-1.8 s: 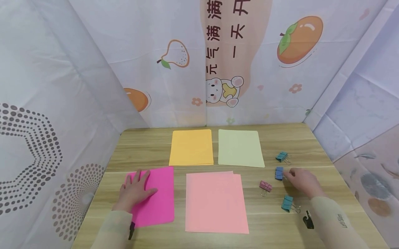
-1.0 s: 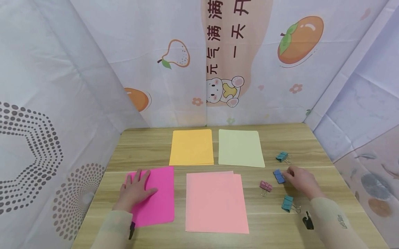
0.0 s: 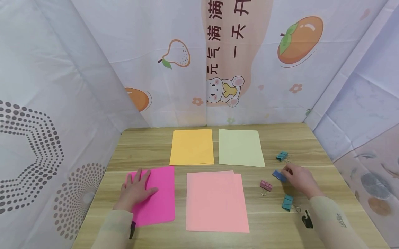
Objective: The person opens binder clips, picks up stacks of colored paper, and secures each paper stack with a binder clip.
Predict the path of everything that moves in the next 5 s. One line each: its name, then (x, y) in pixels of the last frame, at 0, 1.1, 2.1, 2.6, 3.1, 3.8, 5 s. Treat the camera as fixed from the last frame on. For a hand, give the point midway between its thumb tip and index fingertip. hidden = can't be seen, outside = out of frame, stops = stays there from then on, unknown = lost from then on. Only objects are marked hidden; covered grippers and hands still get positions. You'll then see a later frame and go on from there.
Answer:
right hand: (284, 175) (286, 173) (290, 174) (292, 179) (291, 182) (288, 184) (289, 184)

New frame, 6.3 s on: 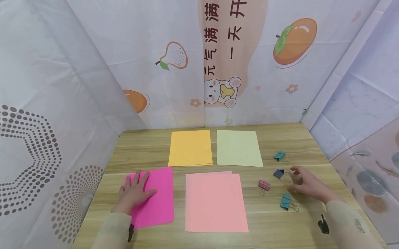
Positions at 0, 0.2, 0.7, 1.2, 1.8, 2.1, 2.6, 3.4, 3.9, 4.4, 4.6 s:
right hand: (291, 180) (289, 180) (287, 178) (286, 178) (284, 179) (284, 180) (284, 181) (284, 181) (284, 181) (283, 184) (283, 185)

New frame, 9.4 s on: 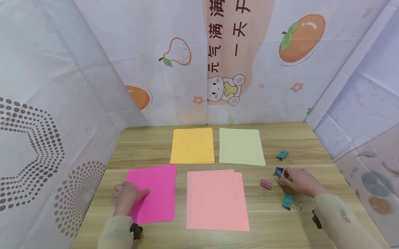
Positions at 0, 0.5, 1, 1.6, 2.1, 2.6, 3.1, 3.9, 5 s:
magenta paper stack: (152, 195) (152, 195) (153, 195) (154, 196) (152, 196) (153, 197) (152, 193) (153, 176) (165, 161)
blue binder clip: (279, 172) (279, 173) (280, 172) (280, 173) (280, 173) (279, 173) (278, 173) (276, 171) (263, 166)
left hand: (135, 192) (135, 192) (137, 191) (134, 190) (128, 186) (127, 187) (128, 180) (127, 166) (137, 156)
right hand: (283, 183) (283, 183) (284, 182) (283, 182) (283, 183) (283, 182) (282, 182) (280, 180) (268, 175)

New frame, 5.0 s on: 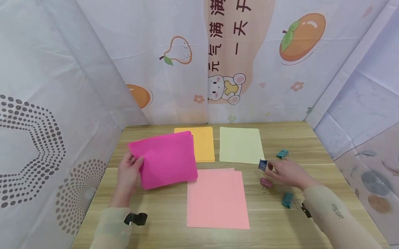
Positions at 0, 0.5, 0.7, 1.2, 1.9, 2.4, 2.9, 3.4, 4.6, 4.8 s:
magenta paper stack: (166, 160) (172, 160) (173, 160) (175, 160) (176, 161) (178, 162) (179, 164) (181, 165) (181, 168) (180, 169)
blue binder clip: (263, 165) (250, 163) (245, 161) (231, 154) (215, 151) (212, 152) (210, 153) (208, 155) (208, 158) (208, 159)
left hand: (138, 155) (145, 154) (145, 154) (148, 153) (150, 154) (152, 155) (154, 155) stops
right hand: (268, 174) (257, 171) (251, 169) (237, 162) (222, 159) (218, 160) (216, 161) stops

